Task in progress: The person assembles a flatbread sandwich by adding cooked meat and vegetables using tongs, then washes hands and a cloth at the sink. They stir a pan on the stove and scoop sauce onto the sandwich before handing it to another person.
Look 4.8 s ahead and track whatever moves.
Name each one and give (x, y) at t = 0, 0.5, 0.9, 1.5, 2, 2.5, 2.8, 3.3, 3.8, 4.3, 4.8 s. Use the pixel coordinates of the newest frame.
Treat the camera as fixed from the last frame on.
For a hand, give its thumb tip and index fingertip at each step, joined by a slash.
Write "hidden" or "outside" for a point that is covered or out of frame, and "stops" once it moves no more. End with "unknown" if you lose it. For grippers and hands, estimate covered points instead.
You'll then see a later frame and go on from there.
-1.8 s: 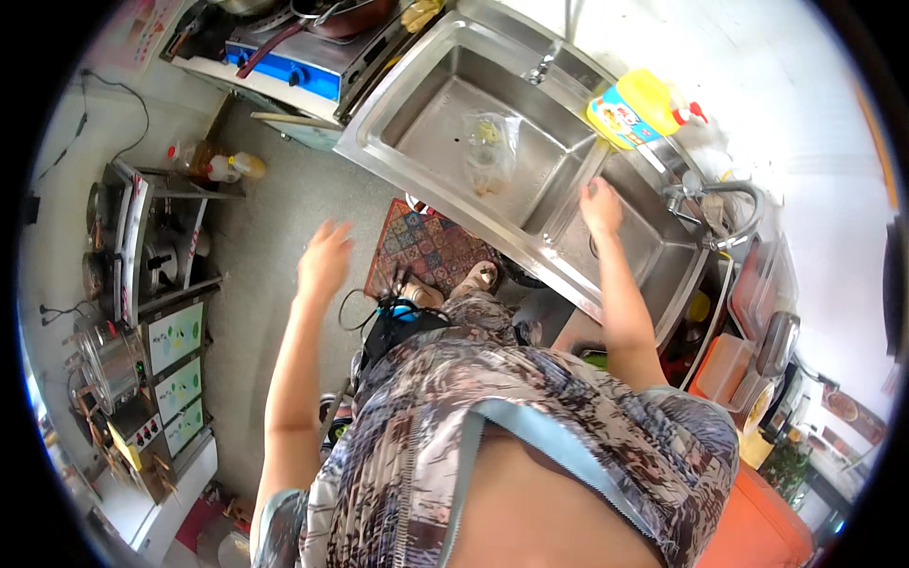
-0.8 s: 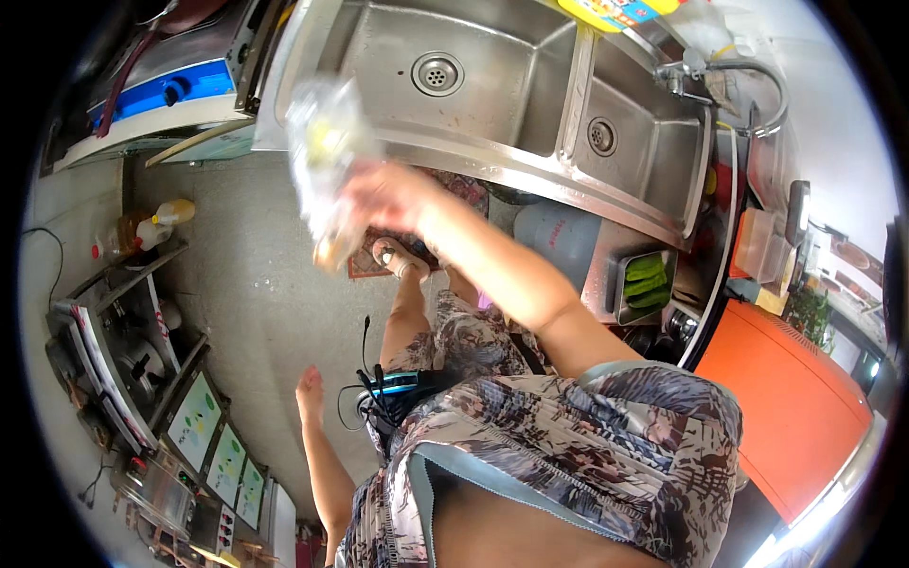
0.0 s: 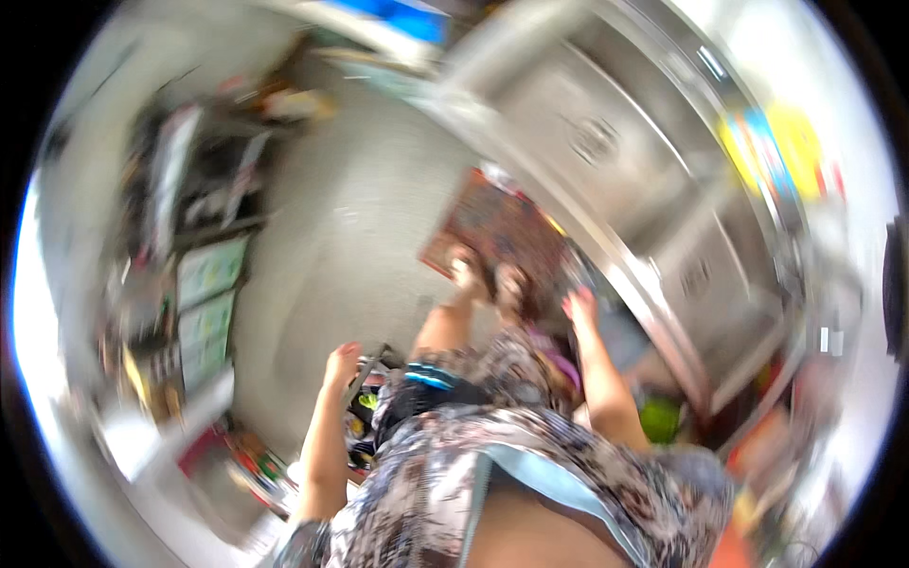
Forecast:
long metal ladle: hidden hidden hidden (112, 186) (121, 173) (121, 172) (120, 176) (120, 163) (101, 183) (114, 182) (117, 180)
small wire mesh skimmer: hidden hidden hidden hidden hidden (132, 190) (120, 193) (119, 194) (107, 195) (112, 204) (114, 203)
left hand: (357, 349)/(359, 347) (345, 372)/(345, 369) (323, 380)/(326, 378) (230, 340)/(237, 340) (127, 226)/(130, 225) (135, 197)/(140, 195) (125, 206)/(129, 205) (123, 204)/(127, 202) (115, 217)/(118, 214) stops
right hand: (568, 290)/(575, 283) (488, 156)/(488, 155) (270, 114)/(275, 126) (142, 178)/(146, 171) (138, 169)/(139, 153) (136, 154)/(140, 156) (137, 158)/(138, 163) (134, 144)/(137, 145) (115, 155)/(119, 156) (135, 163)/(132, 161) (140, 160)/(135, 159)

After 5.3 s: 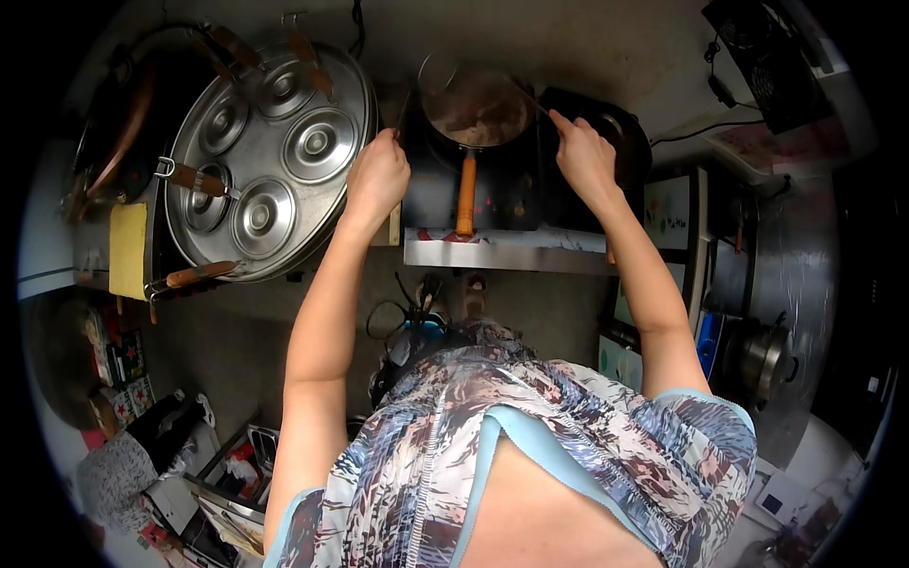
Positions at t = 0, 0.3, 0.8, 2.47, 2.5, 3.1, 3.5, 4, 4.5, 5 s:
long metal ladle: (531, 99) (518, 97) (523, 106) (537, 97) (534, 98) (528, 106) (568, 137) (521, 138) (545, 123) (527, 146)
small wire mesh skimmer: (433, 75) (445, 76) (445, 78) (450, 53) (449, 54) (447, 98) (435, 106) (419, 116) hidden hidden
left hand: (394, 139)/(395, 134) (405, 135)/(407, 131) (406, 137)/(406, 131) (401, 123)/(401, 121) (402, 123)/(402, 121) (413, 144)/(412, 138) (408, 148)/(407, 139) (408, 154)/(406, 146) (418, 155)/(423, 150) (428, 150)/(416, 161)
right hand: (566, 135)/(554, 113) (526, 115)/(523, 104) (553, 120)/(533, 111) (533, 121)/(532, 111) (525, 120)/(525, 114) (574, 129)/(558, 112) (593, 152)/(584, 139) (541, 164)/(537, 142) (548, 155)/(550, 130) (524, 242)/(520, 207)

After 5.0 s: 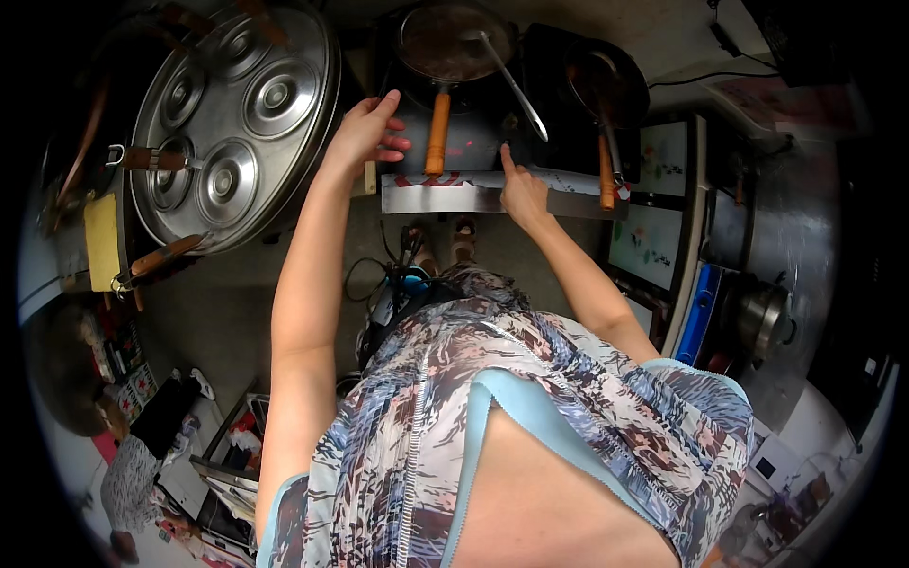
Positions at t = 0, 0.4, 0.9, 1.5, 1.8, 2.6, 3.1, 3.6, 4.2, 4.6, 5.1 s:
left hand: (397, 92)/(387, 105) (400, 116)/(391, 121) (419, 107)/(401, 95) (383, 164)/(366, 171) (341, 386)/(327, 387) (426, 472)/(429, 470) (360, 482)/(366, 483) (278, 486)/(286, 487) (252, 498)/(259, 497) (269, 504)/(275, 502) (312, 416)/(318, 405)
right hand: (511, 185)/(505, 148) (519, 189)/(519, 152) (522, 215)/(516, 189) (511, 212)/(499, 189) (467, 235)/(446, 215) (322, 395)/(305, 386) (215, 424)/(209, 409) (189, 404)/(187, 394) (183, 417)/(180, 407) (200, 433)/(198, 427) (239, 430)/(238, 427)

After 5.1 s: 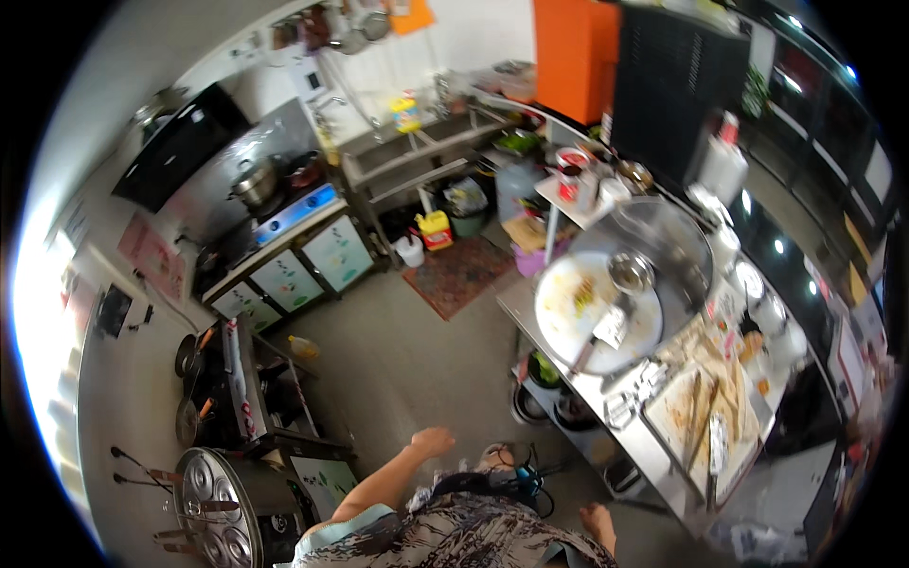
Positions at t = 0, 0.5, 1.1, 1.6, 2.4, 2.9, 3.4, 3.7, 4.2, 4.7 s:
green cloth: hidden hidden (612, 229) (612, 229) (612, 229) (612, 229) (627, 247) (600, 243) (483, 157) (449, 107)
left hand: (453, 441)/(446, 440) (356, 444)/(356, 454) (349, 384)/(350, 391) (367, 310)/(366, 311) (430, 227)/(428, 231) (392, 235)/(390, 239) (365, 246)/(364, 252) (371, 243)/(370, 250) (387, 195)/(386, 200) (397, 163)/(395, 168)
right hand: (580, 510)/(589, 510) (502, 394)/(512, 393) (490, 319)/(498, 323) (478, 260)/(485, 262) (420, 329)/(419, 339) (572, 238)/(587, 243) (621, 266)/(630, 271) (596, 263)/(608, 265) (499, 167)/(499, 172) (455, 116)/(456, 115)

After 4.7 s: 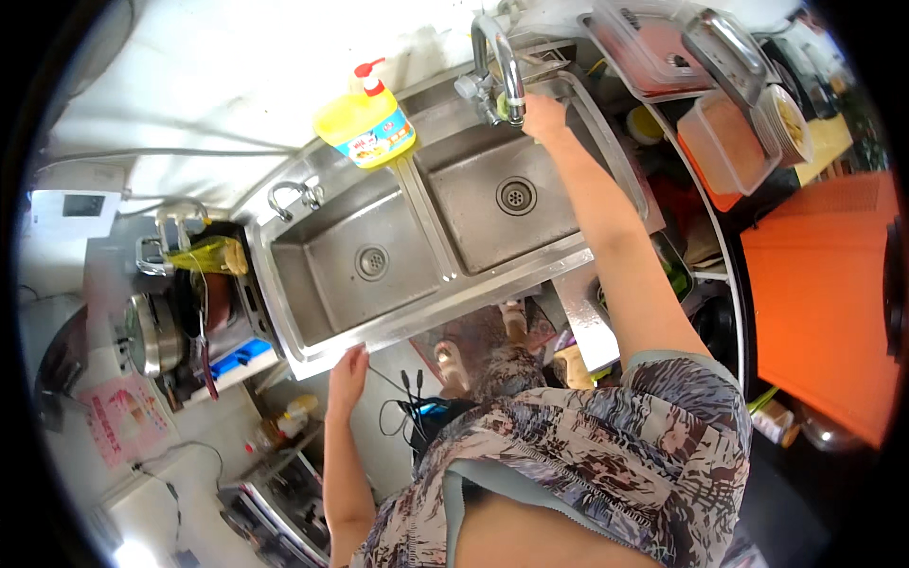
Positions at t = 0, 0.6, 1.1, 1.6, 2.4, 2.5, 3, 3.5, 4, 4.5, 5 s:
green cloth: (506, 106) (517, 166) (502, 172) (489, 173) (510, 165) (507, 170) (513, 172) (493, 171) (496, 170) (507, 171) (513, 179)
left hand: (364, 355)/(361, 348) (494, 166)/(498, 168) (491, 183)/(484, 183) (491, 164)/(500, 167) (496, 175)/(515, 174) (493, 168)/(511, 165) (494, 174)/(487, 180) (473, 158)/(499, 159) (488, 173)/(502, 177) (489, 183)/(483, 187) (495, 167)/(512, 176)
right hand: (516, 112)/(520, 101) (526, 146)/(521, 147) (518, 150)/(515, 143) (517, 187)/(511, 176) (517, 158)/(511, 150) (517, 159)/(517, 147) (522, 145)/(525, 150) (531, 156)/(528, 158) (497, 175)/(508, 162) (534, 143)/(530, 142) (520, 173)/(513, 160)

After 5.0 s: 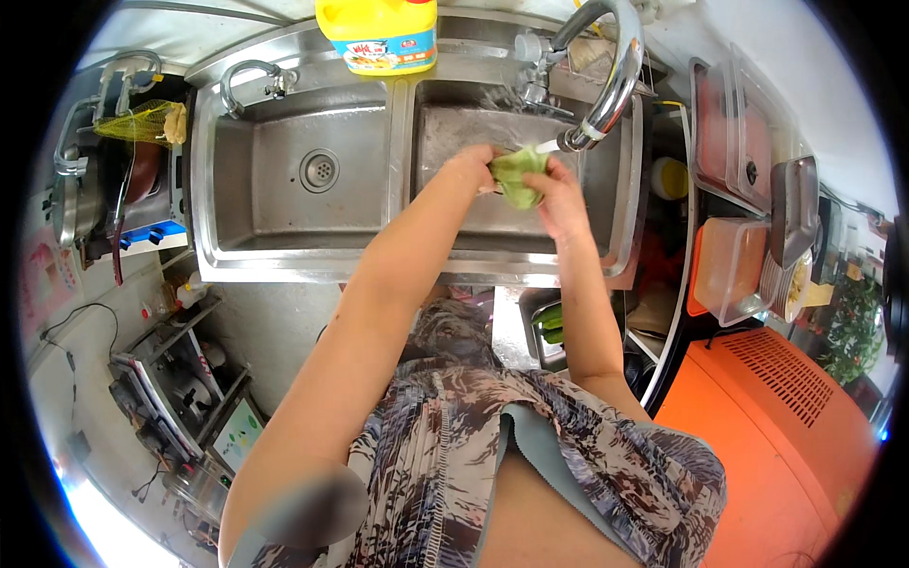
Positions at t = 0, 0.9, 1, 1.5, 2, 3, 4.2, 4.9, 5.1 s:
green cloth: (518, 175) (537, 159) (530, 163) (519, 159) (523, 176) (416, 165) (170, 400) (168, 435) (169, 466)
left hand: (502, 135)/(514, 154) (537, 139)/(556, 148) (532, 149)/(549, 158) (524, 186)/(514, 187) (527, 175)/(533, 188) (423, 199)/(414, 186) (176, 410)/(173, 393) (202, 447)/(198, 435) (206, 455)/(202, 443)
right hand: (528, 170)/(529, 151) (560, 133)/(529, 134) (552, 128)/(519, 126) (497, 147)/(501, 146) (507, 138)/(504, 133) (498, 149)/(513, 141) (158, 402)/(151, 393) (145, 439)/(143, 443) (162, 469)/(160, 475)

